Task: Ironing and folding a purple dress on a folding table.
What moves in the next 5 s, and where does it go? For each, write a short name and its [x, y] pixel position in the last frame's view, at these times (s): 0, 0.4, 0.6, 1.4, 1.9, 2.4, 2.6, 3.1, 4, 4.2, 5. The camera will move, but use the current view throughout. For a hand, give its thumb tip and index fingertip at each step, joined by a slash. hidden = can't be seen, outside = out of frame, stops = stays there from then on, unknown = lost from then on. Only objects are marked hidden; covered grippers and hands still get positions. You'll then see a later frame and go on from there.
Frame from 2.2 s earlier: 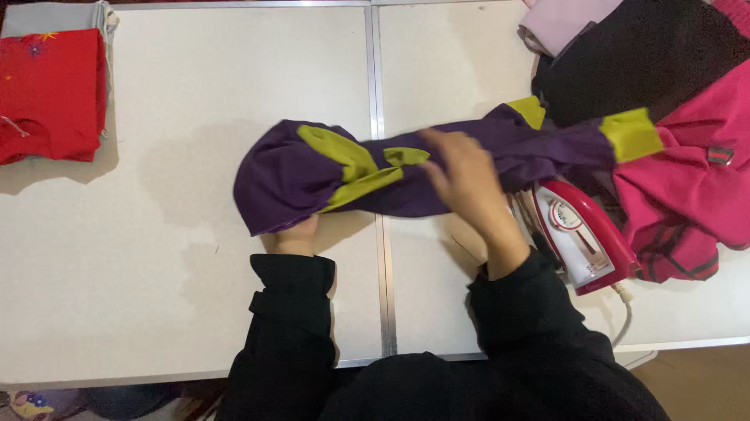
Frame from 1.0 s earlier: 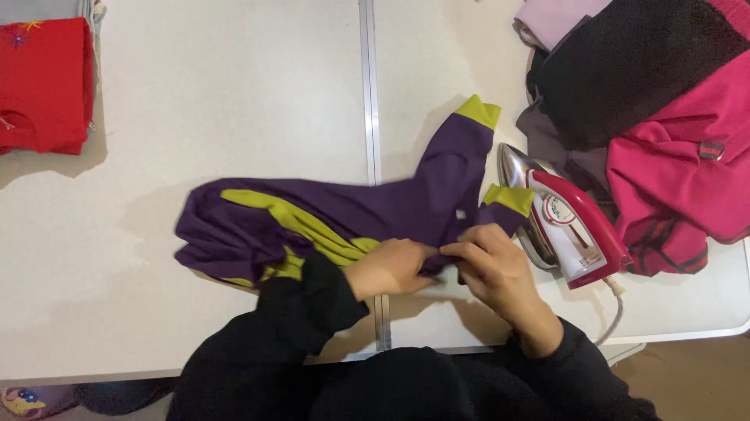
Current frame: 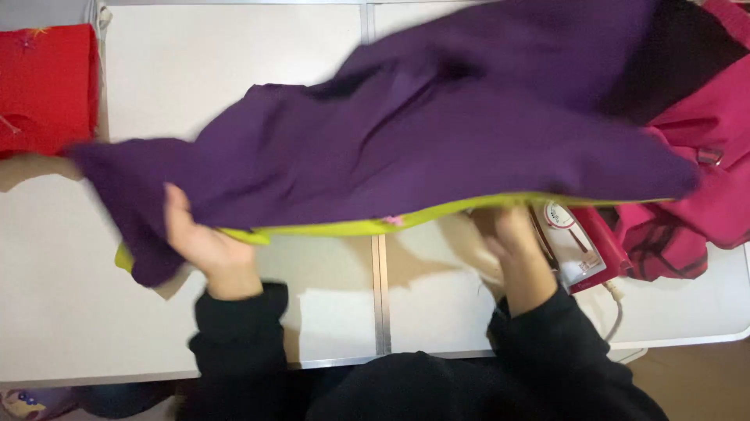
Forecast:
purple dress with lime green trim: [387, 146] [348, 161] [350, 162] [429, 32] [344, 100] [324, 127] [311, 133] [306, 132] [319, 161] [323, 152] [323, 152]
red and white iron: [577, 240] [577, 240] [577, 240] [577, 240] [577, 240] [577, 240] [577, 240] [577, 240] [588, 238] [607, 245] [609, 241]
left hand: [168, 189]/[183, 157] [207, 214]/[225, 189] [177, 223]/[192, 190] [38, 43]/[61, 34] [148, 177]/[151, 163] [48, 311]/[50, 301] [42, 340]/[15, 349] [191, 196]/[157, 172] [206, 243]/[143, 231] [303, 241]/[278, 206] [464, 325]/[486, 315]
right hand: [487, 184]/[486, 169] [489, 196]/[477, 199] [551, 190]/[550, 174] unknown

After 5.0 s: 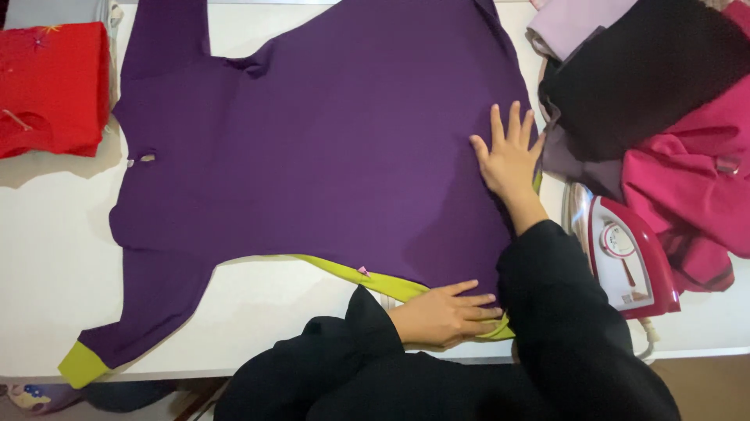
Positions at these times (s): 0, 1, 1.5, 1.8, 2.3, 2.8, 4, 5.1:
red and white iron: [621, 254] [611, 249] [614, 253] [442, 259] [396, 254] [490, 263] [459, 256] [511, 253]
left hand: [470, 335]/[493, 325] [501, 359]/[532, 354] [259, 191]/[237, 165] [218, 194]/[175, 184] [217, 188]/[167, 183] [290, 184]/[252, 162] [310, 187]/[283, 163] [310, 188]/[282, 163]
right hand: [470, 141]/[495, 109] [615, 236]/[658, 212] [641, 261]/[654, 216] [457, 266]/[434, 220] [404, 260]/[388, 216] [505, 266]/[496, 226] [470, 258]/[461, 218] [521, 249]/[526, 216]

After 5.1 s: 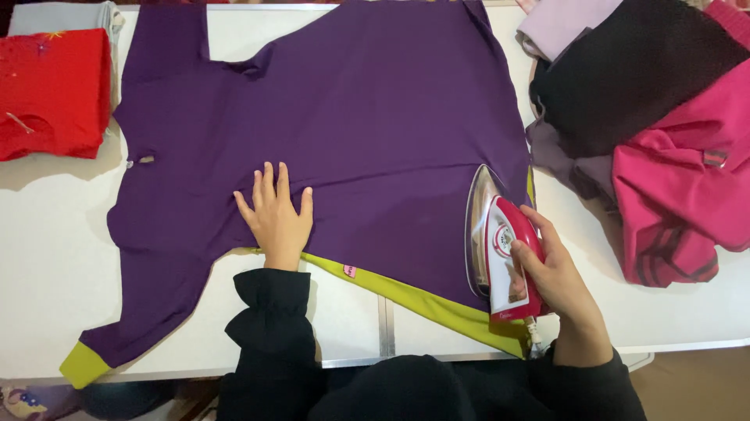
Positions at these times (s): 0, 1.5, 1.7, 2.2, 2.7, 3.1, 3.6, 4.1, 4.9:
red and white iron: [505, 249] [518, 219] [506, 227] [345, 225] [372, 245] [377, 242] [426, 204] [482, 222] [424, 243]
left hand: [307, 189]/[279, 166] [307, 193]/[281, 168] [306, 192]/[280, 166] [267, 181]/[246, 158] [283, 172]/[279, 152] [297, 180]/[283, 157] [356, 194]/[343, 162] [366, 203]/[341, 161] [344, 188]/[326, 152]
right hand: [515, 245]/[520, 213] [530, 210]/[537, 180] [519, 221]/[520, 186] [345, 229]/[328, 196] [374, 250]/[349, 212] [387, 248]/[361, 202] [428, 202]/[424, 158] [492, 221]/[493, 181] [431, 248]/[418, 203]

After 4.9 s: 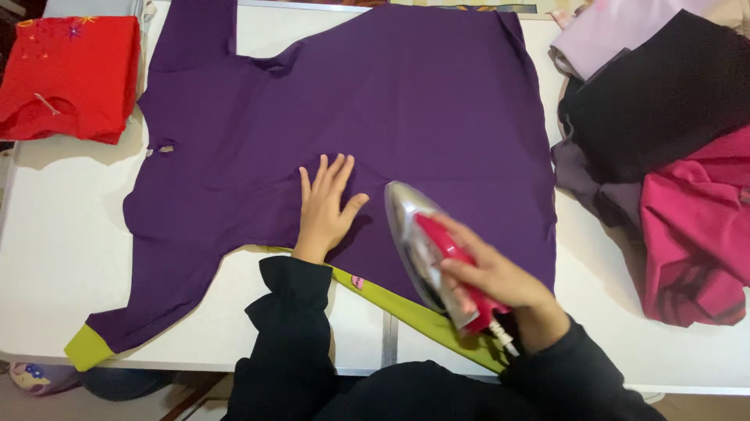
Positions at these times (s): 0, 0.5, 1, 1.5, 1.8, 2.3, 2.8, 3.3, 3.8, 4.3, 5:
red and white iron: [439, 257] [520, 268] [546, 248] [404, 267] [458, 267] [402, 254] [407, 250] [512, 275] [426, 164] [464, 111] [470, 76]
left hand: [363, 193]/[347, 154] [375, 203]/[360, 167] [374, 204]/[360, 166] [345, 182]/[339, 149] [347, 184]/[342, 152] [234, 168]/[227, 149] [283, 172]/[269, 152] [331, 179]/[321, 152] [352, 193]/[337, 156] [468, 332]/[493, 302] [477, 370]/[506, 369]
right hand: [447, 263]/[436, 215] [535, 268]/[519, 224] [562, 247]/[556, 204] [414, 274]/[398, 226] [472, 278]/[449, 229] [404, 266]/[385, 225] [406, 259]/[392, 217] [513, 274]/[508, 232] [426, 148]/[425, 114] [457, 89]/[460, 61] [462, 51]/[469, 22]

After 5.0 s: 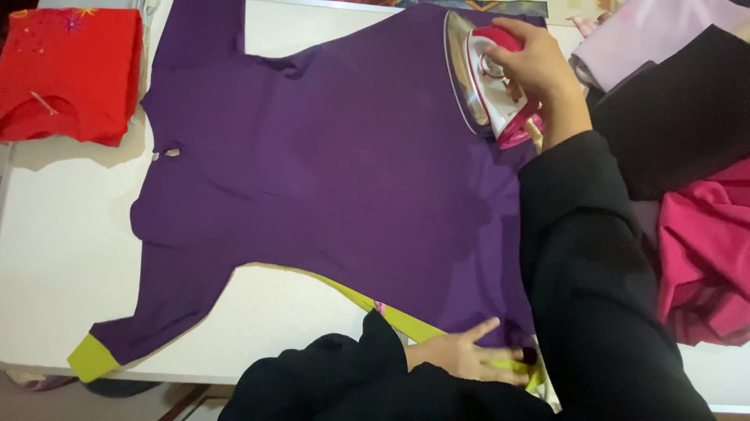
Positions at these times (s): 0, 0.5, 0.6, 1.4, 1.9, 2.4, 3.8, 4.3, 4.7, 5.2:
red and white iron: [492, 80] [402, 152] [403, 127] [392, 121] [453, 96] [524, 98] [428, 131] [334, 114] [310, 186] [378, 118]
left hand: [488, 380]/[517, 380] [482, 382]/[504, 383] [482, 380]/[505, 381] [485, 377]/[517, 387] [486, 374]/[517, 378] [484, 379]/[512, 381] [476, 385]/[502, 386] [474, 376]/[502, 378] [454, 362]/[481, 365] [481, 377]/[511, 380]
right hand: [486, 54]/[493, 22] [398, 148]/[383, 119] [401, 114]/[394, 85] [388, 109]/[383, 75] [447, 73]/[451, 45] [527, 69]/[543, 42] [426, 129]/[428, 86] [317, 96]/[320, 65] [296, 189]/[281, 156] [366, 105]/[370, 70]

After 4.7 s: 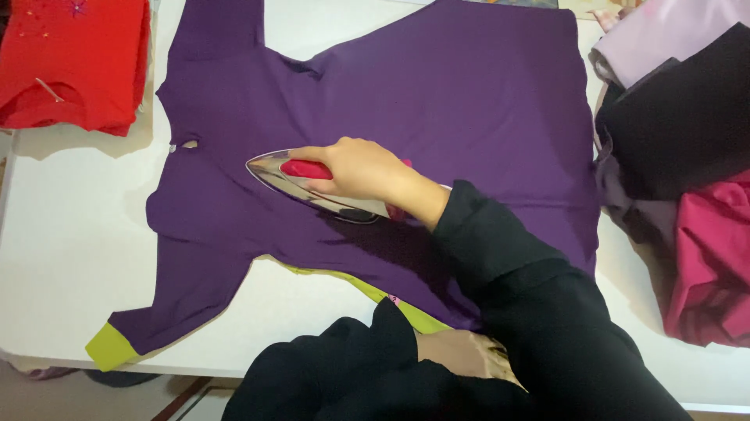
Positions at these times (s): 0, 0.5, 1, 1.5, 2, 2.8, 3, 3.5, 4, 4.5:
purple dress with lime green trim: [375, 159] [375, 159] [375, 159] [375, 159] [373, 179] [362, 171] [364, 175] [366, 181] [378, 156] [377, 156]
red and white iron: [319, 182] [390, 114] [555, 210] [646, 288] [649, 300] [636, 227] stops
left hand: [457, 360]/[484, 364] [485, 376]/[515, 379] [489, 378]/[519, 388] [260, 193]/[238, 163] [214, 244]/[189, 212] [154, 338]/[135, 335] [145, 319]/[134, 323] [24, 333]/[22, 305] [149, 170]/[115, 148] [155, 209]/[149, 214]
right hand: [305, 186]/[289, 151] [378, 100]/[383, 64] [550, 204]/[561, 170] [651, 280]/[671, 249] [648, 289]/[668, 263] [537, 293]/[549, 268] [524, 344]/[526, 308] [542, 339]/[521, 321] [608, 217]/[615, 185] [540, 237]/[540, 202]

